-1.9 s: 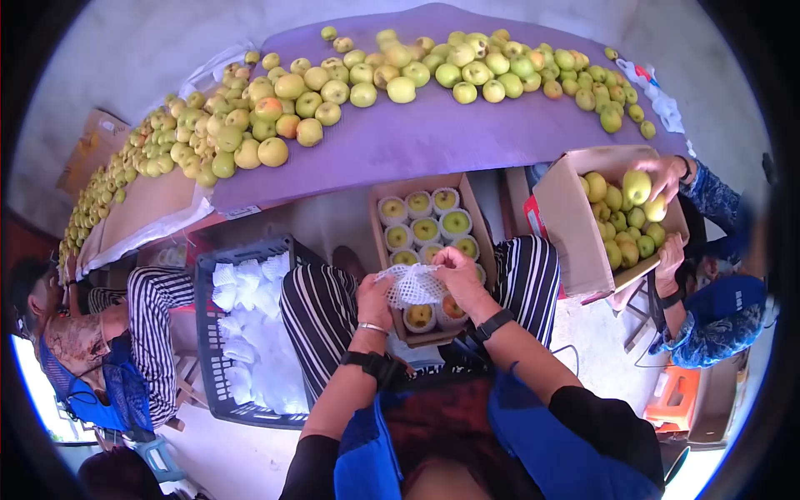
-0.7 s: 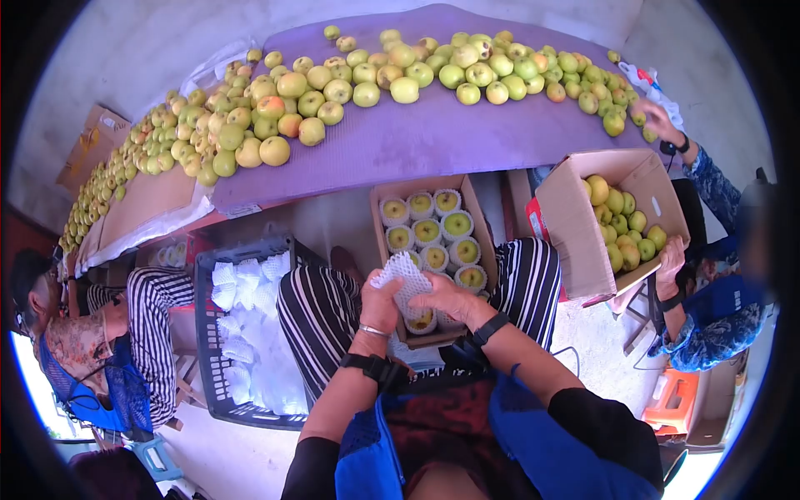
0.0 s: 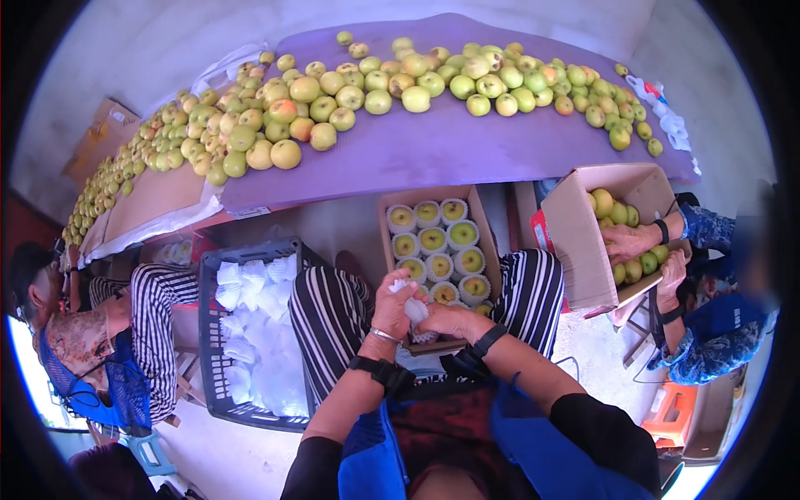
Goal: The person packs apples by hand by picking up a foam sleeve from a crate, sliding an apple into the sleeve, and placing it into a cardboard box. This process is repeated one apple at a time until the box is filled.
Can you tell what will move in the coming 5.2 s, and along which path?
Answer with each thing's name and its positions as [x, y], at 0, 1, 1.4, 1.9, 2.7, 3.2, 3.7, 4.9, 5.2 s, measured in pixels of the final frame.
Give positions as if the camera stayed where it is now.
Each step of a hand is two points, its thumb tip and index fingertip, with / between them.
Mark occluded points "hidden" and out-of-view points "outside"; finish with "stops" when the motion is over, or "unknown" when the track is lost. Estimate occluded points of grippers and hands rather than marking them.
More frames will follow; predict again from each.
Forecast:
white foam net sleeve: [411, 304] hidden hidden hidden [420, 289] [401, 284] [410, 280] [410, 268] [417, 275]
yellow-orange apple: [414, 65] [414, 65] [414, 65] [414, 65] [414, 65] [414, 65] [414, 65] [415, 67] [460, 128]
left hand: [414, 283]/[409, 279] [430, 277]/[435, 300] [451, 289]/[447, 306] [434, 284]/[437, 304] [408, 288]/[409, 276] [384, 278]/[384, 276] [396, 276]/[393, 274] [398, 266]/[394, 264] [405, 271]/[403, 270]
right hand: [414, 332]/[408, 325] [419, 315]/[428, 311] [425, 328]/[429, 323] [417, 317]/[421, 313] [422, 293]/[424, 289] [415, 305]/[425, 281] [444, 185]/[449, 165] [413, 61]/[418, 61] [475, 128]/[459, 115]

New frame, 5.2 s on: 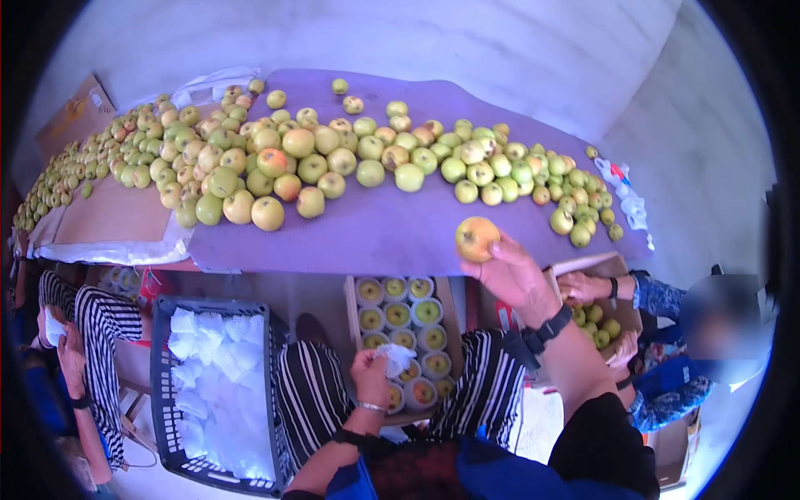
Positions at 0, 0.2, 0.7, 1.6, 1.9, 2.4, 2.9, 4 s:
yellow-orange apple: [476, 239] [469, 320] [421, 373] [415, 367] [422, 362] [405, 371] stops
left hand: [384, 354]/[382, 353] [383, 355]/[378, 354] [383, 361]/[376, 364] [398, 367]/[395, 366] [411, 377]/[408, 375] [403, 371]/[395, 358] [402, 370]/[395, 352] [391, 365]/[393, 356]
right hand: [494, 246]/[475, 225] [480, 335]/[468, 307] [438, 376]/[420, 363] [412, 381]/[416, 354] [413, 377]/[427, 348] [414, 383]/[422, 353] [421, 377]/[420, 366] [434, 356]/[438, 355]

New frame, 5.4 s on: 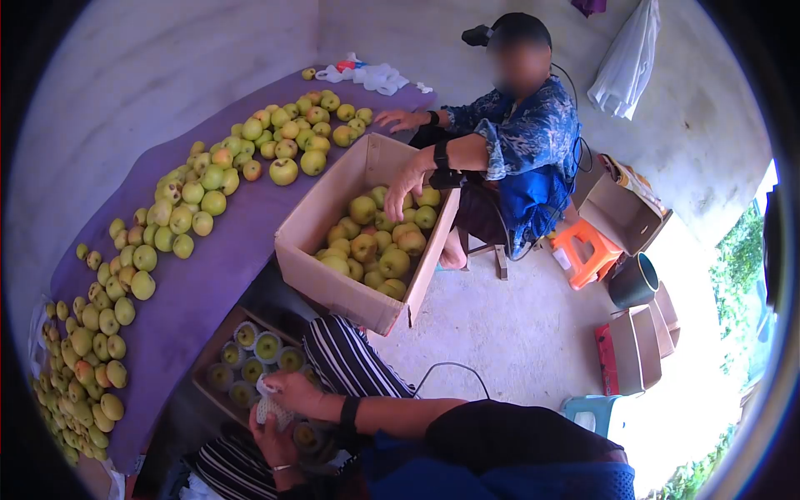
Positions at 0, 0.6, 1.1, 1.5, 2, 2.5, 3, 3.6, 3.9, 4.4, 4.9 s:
white foam net sleeve: [271, 403] [249, 410] [257, 421] [274, 418] [263, 424] [267, 423] [263, 426] [260, 426] [262, 429] [283, 396] [310, 390]
yellow-orange apple: [271, 406] [253, 417] [258, 422] [277, 417] [261, 420] [270, 421] [261, 423] [255, 424] [262, 426] [284, 392] [312, 388]
left hand: [266, 415]/[256, 404] [251, 424]/[247, 408] [250, 427]/[246, 412] [263, 427]/[255, 410] [243, 432]/[242, 414] [249, 430]/[248, 415] [242, 433]/[245, 419] [241, 434]/[247, 416] [243, 431]/[254, 415] [296, 402]/[291, 401] [323, 415]/[312, 406]
right hand: [270, 394]/[266, 382] [266, 425]/[255, 420] [265, 415]/[258, 402] [267, 391]/[265, 394] [274, 404]/[269, 403] [266, 403]/[264, 395] [272, 407]/[267, 406] [276, 417]/[273, 414] [267, 427]/[241, 399] [289, 404]/[269, 379] [311, 398]/[307, 377]

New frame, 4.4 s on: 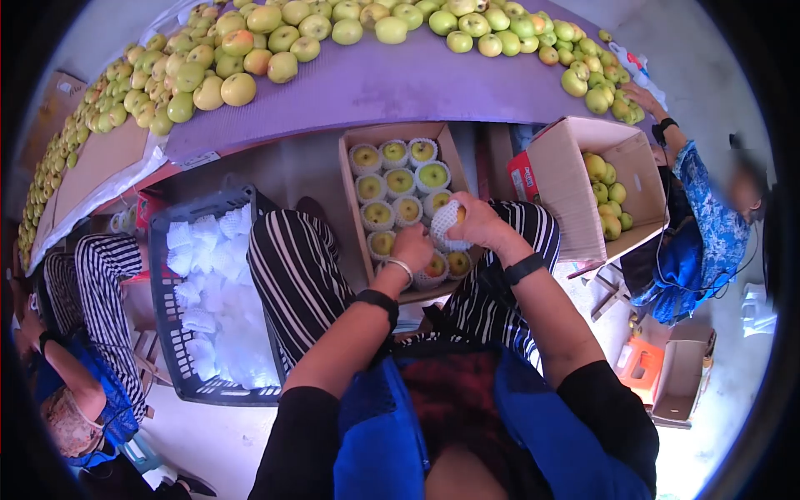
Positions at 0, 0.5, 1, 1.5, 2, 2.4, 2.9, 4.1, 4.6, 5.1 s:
white foam net sleeve: [449, 225] [454, 242] [449, 260] [447, 265] [456, 268] [455, 267] hidden hidden hidden hidden
yellow-orange apple: [454, 222] [458, 243] hidden hidden hidden hidden hidden hidden hidden hidden
white foam net sleeve: hidden hidden hidden hidden hidden hidden hidden hidden [203, 319] [229, 224]
left hand: [432, 240]/[425, 235] [434, 270]/[432, 254] [430, 274]/[427, 255] [431, 272]/[430, 258] [428, 263]/[434, 256] [427, 261]/[432, 252] [429, 272]/[433, 257] [256, 311]/[246, 310] [208, 321]/[200, 318] [236, 244]/[212, 221]
right hand: [449, 236]/[450, 201] [449, 248]/[461, 230] [453, 269]/[455, 250] [450, 275]/[450, 255] [459, 257]/[456, 253] [460, 258]/[455, 251] [460, 257]/[457, 244] [431, 244]/[433, 229] [420, 237]/[418, 224] [409, 231]/[401, 222]

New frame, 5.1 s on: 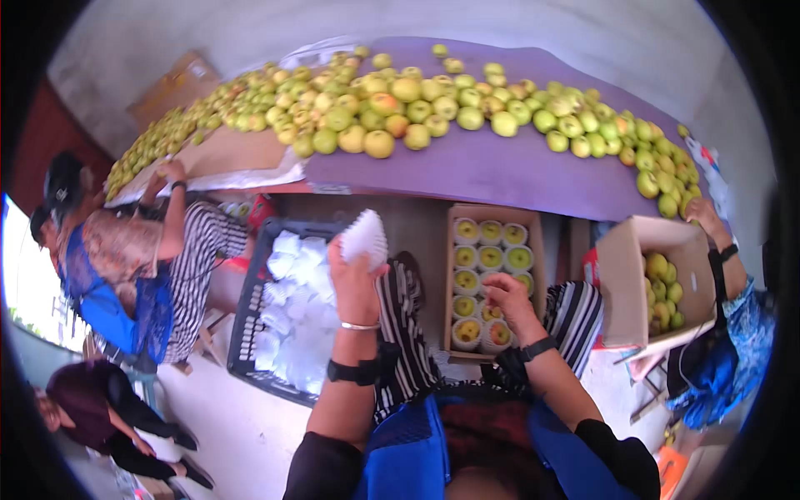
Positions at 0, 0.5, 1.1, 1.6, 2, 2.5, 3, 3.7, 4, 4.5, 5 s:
white foam net sleeve: [364, 240] [470, 276] [476, 285] [473, 294] [482, 282] [493, 281] [476, 293] [469, 299] [465, 296] hidden hidden
left hand: [365, 256]/[350, 234] [461, 288]/[457, 268] [468, 293]/[475, 280] [465, 296]/[471, 285] [464, 290]/[468, 283] [476, 288]/[471, 268] [469, 284]/[470, 275] [475, 286]/[475, 281] [467, 272]/[471, 278] [495, 298]/[485, 318] [484, 288]/[484, 308]
right hand: [490, 292]/[486, 284] [490, 275]/[489, 264] [490, 291]/[489, 279] [489, 294]/[485, 285] [507, 278]/[498, 274] [510, 276]/[499, 271] [487, 289]/[491, 274] [466, 327]/[460, 318] [458, 317]/[461, 313] [467, 339]/[472, 338] [454, 326]/[458, 324]

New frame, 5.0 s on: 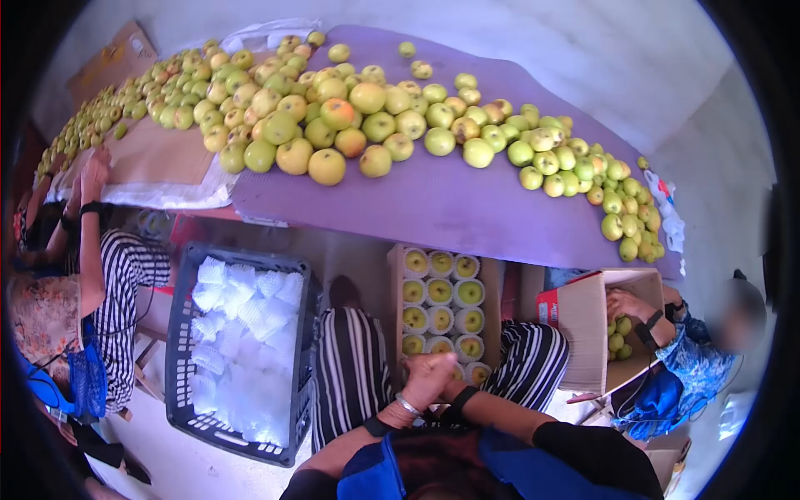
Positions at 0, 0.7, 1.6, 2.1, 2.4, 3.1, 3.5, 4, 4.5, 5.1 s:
white foam net sleeve: hidden [425, 355] [436, 349] [426, 335] [426, 330] [421, 335] [424, 337] [431, 346] [434, 355] [441, 348]
yellow-green apple: [375, 161] [375, 161] [375, 161] [375, 161] [374, 162] [413, 231] [486, 339] [452, 348] [447, 350] [446, 352]
left hand: [451, 356]/[449, 374] [410, 336]/[410, 334] [426, 347]/[423, 345] [413, 333]/[410, 331] [414, 327]/[410, 325] [412, 328]/[407, 327] [419, 334]/[411, 337] [430, 347]/[426, 342] [430, 346]/[427, 342] [442, 355]/[435, 349]
right hand: [411, 381]/[414, 377] [440, 355]/[449, 340] [447, 340]/[445, 339] [399, 226]/[402, 200] [376, 170]/[375, 147] [413, 238]/[403, 221] [504, 351]/[484, 331] [466, 357]/[450, 342] [446, 373]/[455, 338] [452, 370]/[460, 342]

